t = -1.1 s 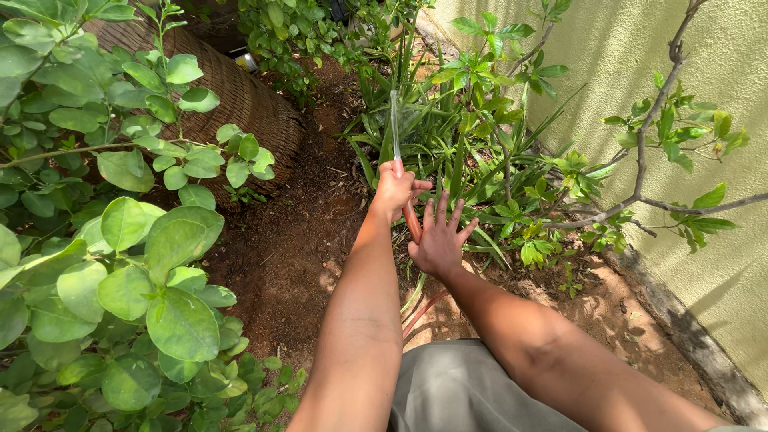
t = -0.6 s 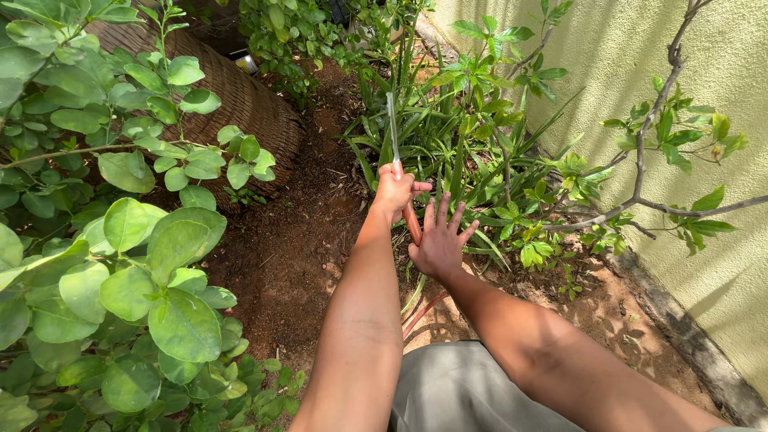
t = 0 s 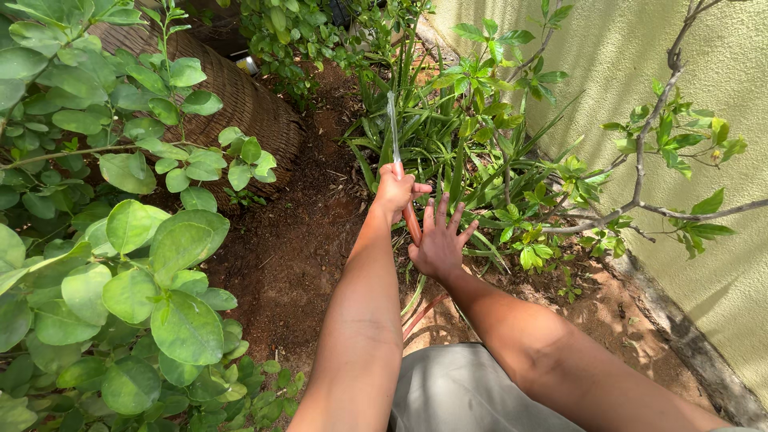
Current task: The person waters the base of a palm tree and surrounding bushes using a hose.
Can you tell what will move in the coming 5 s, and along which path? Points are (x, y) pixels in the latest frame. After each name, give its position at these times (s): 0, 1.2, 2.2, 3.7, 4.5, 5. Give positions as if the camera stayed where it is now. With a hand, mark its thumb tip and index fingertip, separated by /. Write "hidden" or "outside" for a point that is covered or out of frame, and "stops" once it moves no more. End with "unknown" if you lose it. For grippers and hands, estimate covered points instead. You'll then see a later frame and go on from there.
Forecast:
orange garden hose: (412, 222) (417, 201) (422, 190) (428, 220) (447, 229) (456, 239)
left hand: (410, 176)/(401, 166) (411, 153)/(399, 139) (412, 143)/(400, 130) (425, 178)/(414, 166) (444, 189)/(432, 178) (453, 198)/(439, 187)
right hand: (411, 248)/(432, 202) (415, 225)/(437, 173) (423, 216)/(440, 162) (428, 246)/(445, 198) (451, 255)/(464, 207) (463, 263)/(473, 218)

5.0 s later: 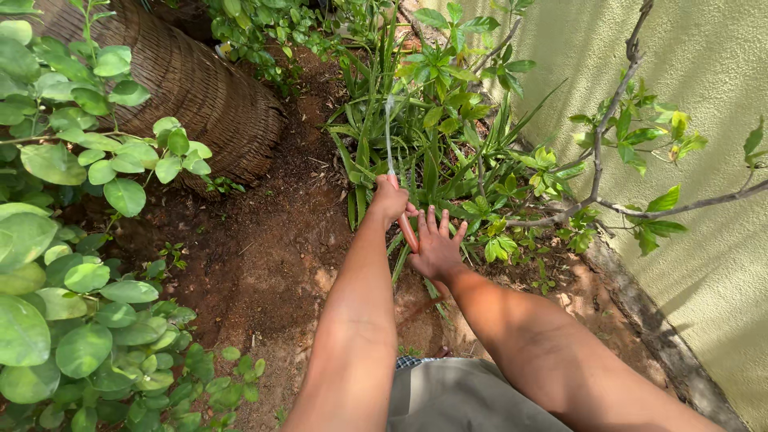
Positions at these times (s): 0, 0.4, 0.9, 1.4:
orange garden hose: (408, 233) (395, 237) (379, 248) (374, 244)
left hand: (404, 192)/(393, 180) (392, 199)/(382, 186) (371, 209)/(362, 199) (364, 205)/(354, 194)
right hand: (412, 257)/(424, 212) (397, 263)/(412, 220) (383, 273)/(395, 227) (378, 270)/(390, 224)

